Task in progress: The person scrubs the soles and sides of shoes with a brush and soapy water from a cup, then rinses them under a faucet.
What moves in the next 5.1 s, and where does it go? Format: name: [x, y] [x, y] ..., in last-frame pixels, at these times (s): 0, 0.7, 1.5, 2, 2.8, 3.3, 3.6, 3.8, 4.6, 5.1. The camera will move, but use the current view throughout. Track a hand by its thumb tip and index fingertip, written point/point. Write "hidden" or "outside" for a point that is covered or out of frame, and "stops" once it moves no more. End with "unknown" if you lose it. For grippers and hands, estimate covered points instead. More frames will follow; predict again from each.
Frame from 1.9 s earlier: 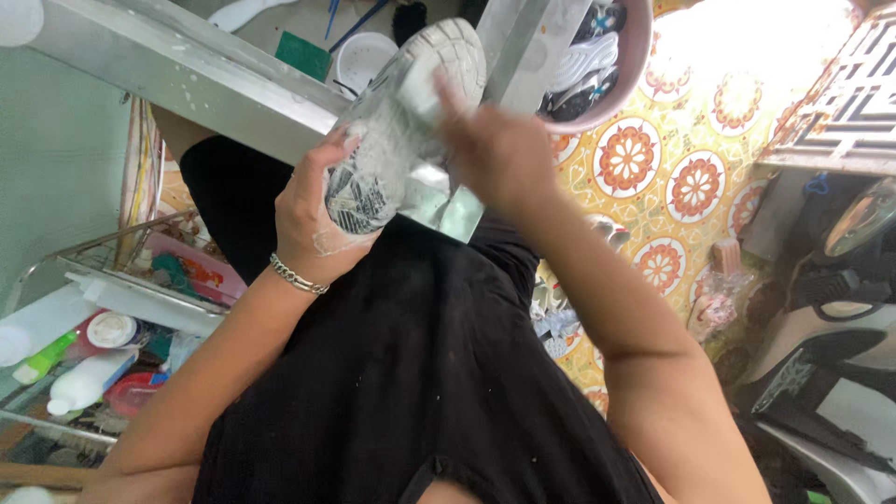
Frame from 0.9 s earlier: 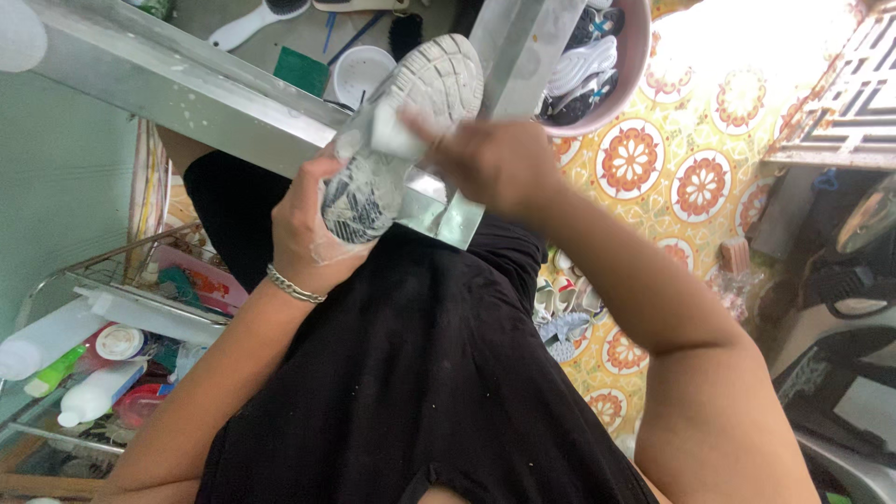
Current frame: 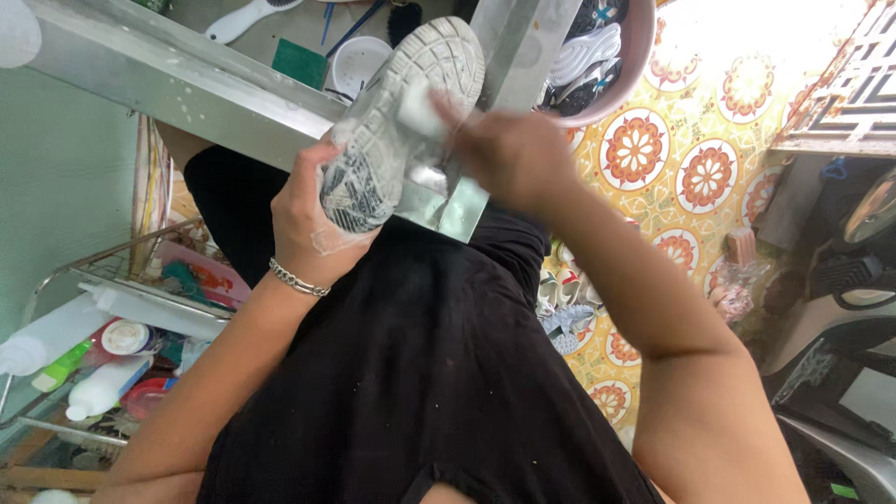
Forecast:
white and gray sneaker with black laces: [396, 123] [398, 113] [402, 108] [394, 110] [388, 102] [293, 67] [228, 58] [215, 64] [343, 90] [358, 92]
white scrub brush with blue bristles: [424, 112] [397, 159] [383, 153] [427, 114] [463, 92] [499, 49] [355, 65] [351, 81] [395, 124] [394, 148]
left hand: [393, 193]/[338, 149] [391, 190]/[355, 131] [384, 191]/[349, 124] [386, 187]/[341, 121] [385, 183]/[349, 124] [298, 155]/[271, 120] [330, 189]/[266, 136] [282, 150]/[194, 105] [343, 170]/[324, 87] [354, 162]/[345, 88]
right hand: [447, 155]/[426, 92] [426, 189]/[408, 148] [439, 170]/[390, 142] [450, 143]/[433, 91] [467, 124]/[474, 72] [500, 84]/[509, 47] [388, 88]/[383, 76] [369, 86]/[369, 80] [416, 163]/[401, 116] [417, 177]/[398, 129]

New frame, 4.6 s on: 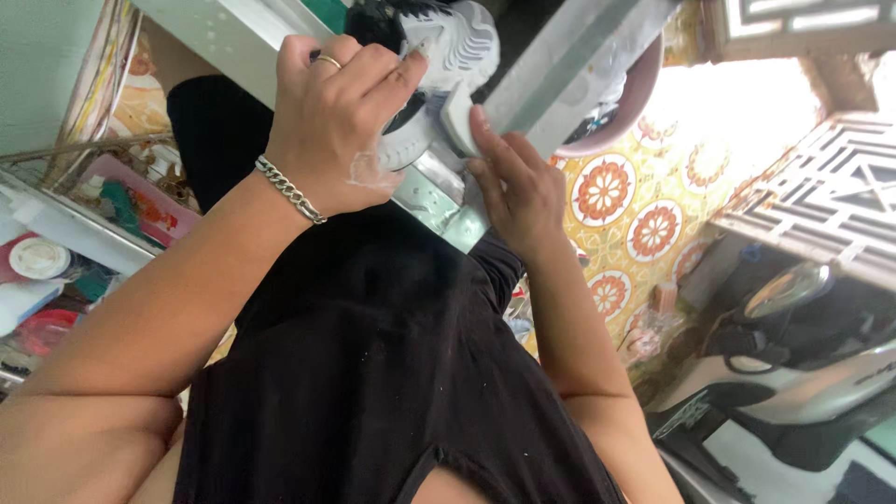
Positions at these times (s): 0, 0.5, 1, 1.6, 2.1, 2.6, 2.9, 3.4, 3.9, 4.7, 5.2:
white and gray sneaker with black laces: [427, 73] [439, 79] [447, 75] [448, 75] [429, 85] [410, 130] [389, 136] [372, 136] [381, 122] [402, 94] [398, 85]
white scrub brush with blue bristles: [459, 120] [448, 142] [423, 168] [446, 144] [421, 154] [453, 139] [456, 128] [489, 55] [575, 83] [537, 97] [490, 139]
left hand: [395, 148]/[414, 65] [407, 144]/[431, 72] [424, 140]/[434, 75] [399, 133]/[435, 76] [398, 174]/[408, 99] [379, 228]/[398, 165] [349, 244]/[360, 179] [325, 244]/[328, 181] [308, 177]/[351, 116] [427, 160]/[470, 110] [436, 158]/[472, 111]
right hand: [464, 163]/[470, 115] [458, 175]/[461, 126] [451, 196]/[451, 149] [457, 177]/[467, 122] [458, 182]/[458, 138] [471, 187]/[473, 143] [474, 171]/[478, 126] [496, 104]/[498, 59] [574, 123]/[590, 80] [524, 147]/[546, 97] [508, 181]/[523, 129]

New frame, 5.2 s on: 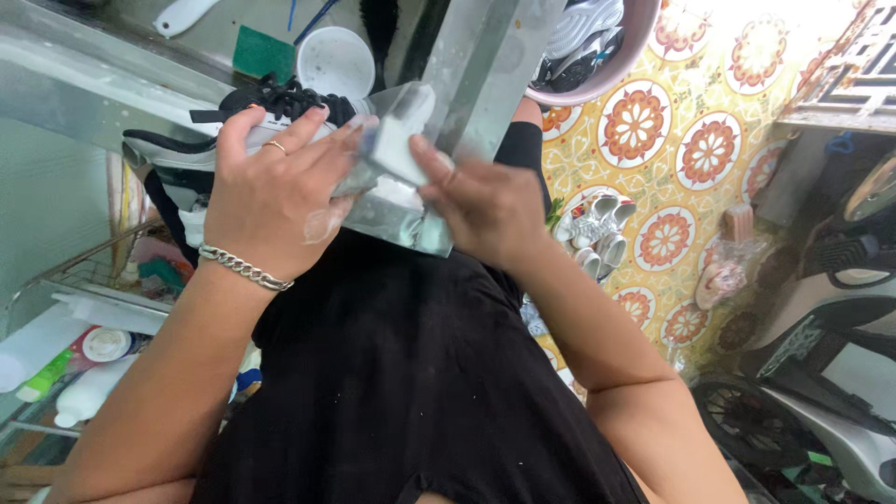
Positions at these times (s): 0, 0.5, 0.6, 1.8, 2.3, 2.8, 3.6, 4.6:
white and gray sneaker with black laces: [280, 133] [276, 135] [276, 133] [349, 96] [333, 96] [283, 140] [263, 152] [266, 204]
white scrub brush with blue bristles: [396, 151] [421, 127] [392, 162] [437, 143] [449, 129] [360, 187] [333, 250] [333, 203]
left hand: [352, 187]/[365, 130] [353, 185]/[362, 140] [350, 187]/[362, 134] [428, 163]/[412, 100] [418, 167]/[388, 119] [328, 224]/[289, 191] [307, 259]/[276, 239] [282, 319]/[255, 302]
right hand: [436, 185]/[420, 132] [440, 182]/[432, 132] [436, 185]/[426, 134] [451, 202]/[457, 145] [468, 169]/[463, 110] [407, 217]/[384, 166] [387, 245]/[345, 216] [370, 234]/[329, 197]

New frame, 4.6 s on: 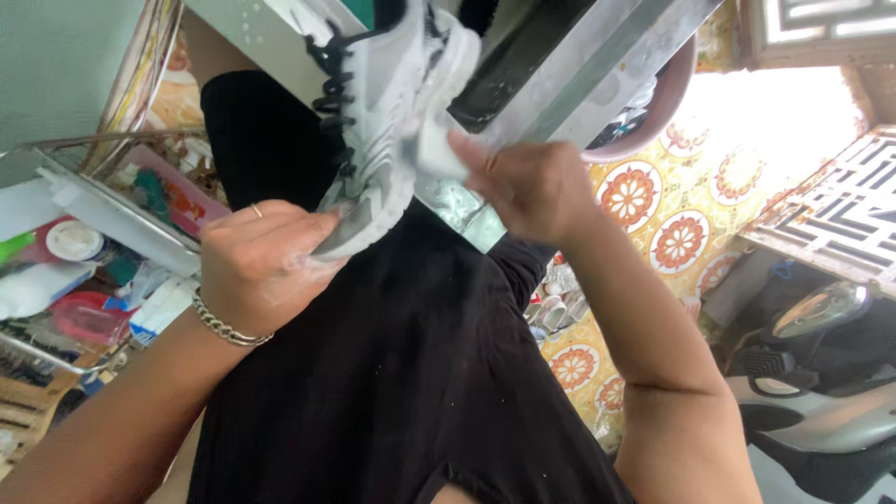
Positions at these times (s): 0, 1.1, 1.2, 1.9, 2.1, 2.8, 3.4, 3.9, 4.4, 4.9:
white and gray sneaker with black laces: [385, 123] [352, 138] [346, 141] [349, 127] [351, 126] [350, 120] [343, 113] [352, 108] [362, 66] outside
white scrub brush with blue bristles: [437, 148] [433, 78] [404, 133] [423, 94] [449, 49] [416, 116] [448, 53] [427, 87] outside outside
left hand: [352, 241]/[338, 214] [338, 272]/[320, 238] [334, 268]/[314, 237] [316, 273]/[304, 234] [313, 276]/[306, 235] [309, 254]/[290, 214] [305, 249]/[286, 218] [303, 252]/[292, 217] [307, 162]/[273, 116] outside
right hand: [455, 191]/[441, 141] [466, 133]/[442, 89] [456, 146]/[435, 96] [463, 125]/[437, 95] [476, 88]/[454, 66] [458, 126]/[434, 86] [477, 94]/[452, 56] [468, 101]/[465, 89] outside outside

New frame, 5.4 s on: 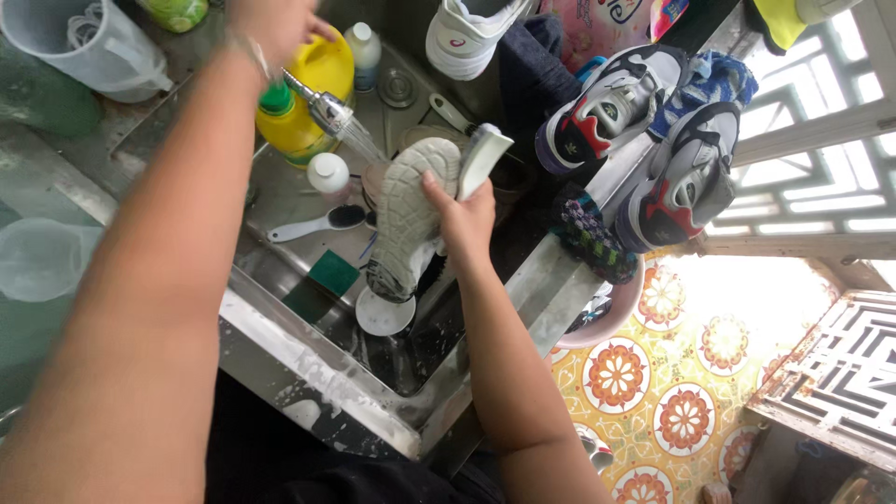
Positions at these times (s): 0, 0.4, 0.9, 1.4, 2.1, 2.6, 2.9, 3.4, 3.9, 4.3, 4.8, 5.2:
white and gray sneaker with black laces: [410, 217] [383, 207] [385, 182] [404, 156] [429, 175] [413, 244] [395, 315] [315, 393] [310, 470] [345, 467] [364, 475] [371, 479]
white scrub brush with blue bristles: [480, 161] [439, 130] [453, 131] [490, 135] [527, 179] [503, 212] [487, 231] [445, 278] [414, 313] [406, 431] [404, 397] [414, 433]
right hand: [428, 176]/[451, 167] [390, 157]/[396, 150] [415, 137]/[413, 146] [457, 128]/[450, 137] [509, 160]/[491, 161] [480, 210]/[457, 213] [454, 257]/[438, 243] [407, 315]/[413, 287] [409, 337]/[420, 289] [400, 463]/[428, 422] [406, 449]/[433, 400] [414, 449]/[444, 395]

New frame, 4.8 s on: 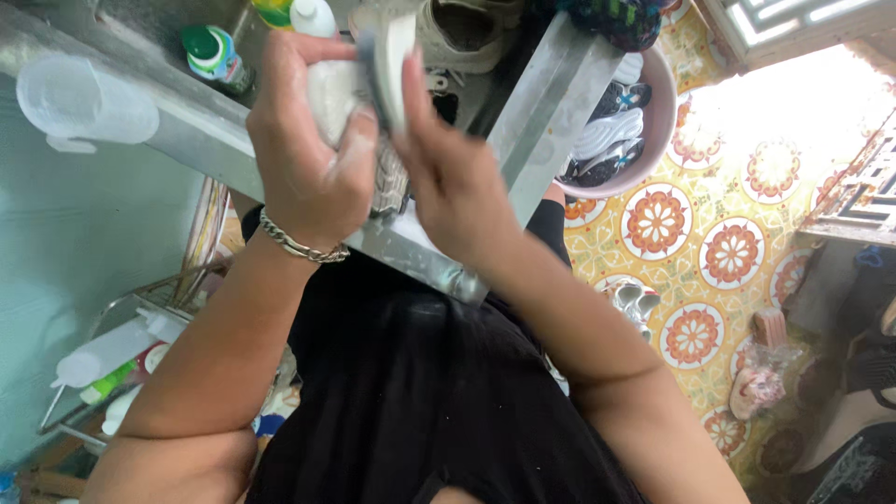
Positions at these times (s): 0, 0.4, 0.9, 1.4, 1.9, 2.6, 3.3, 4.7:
white and gray sneaker with black laces: [357, 126] [362, 119] [383, 120] [391, 111] [410, 112] [357, 115] [295, 51] [413, 188]
white scrub brush with blue bristles: [391, 70] [408, 114] [415, 46] [410, 151] [427, 113] [390, 155] [457, 123] [486, 190]
left hand: [360, 108]/[339, 59] [377, 113]/[360, 66] [388, 115]/[375, 74] [352, 66]/[376, 47] [392, 70]/[401, 56] [346, 157]/[312, 134] [329, 58]/[268, 17] [402, 261]/[360, 177]
right hand: [406, 147]/[419, 66] [413, 140]/[429, 56] [424, 128]/[417, 96] [414, 190]/[437, 118] [436, 178]/[456, 113] [399, 201]/[399, 153] [452, 154]/[462, 113] [492, 222]/[499, 179]

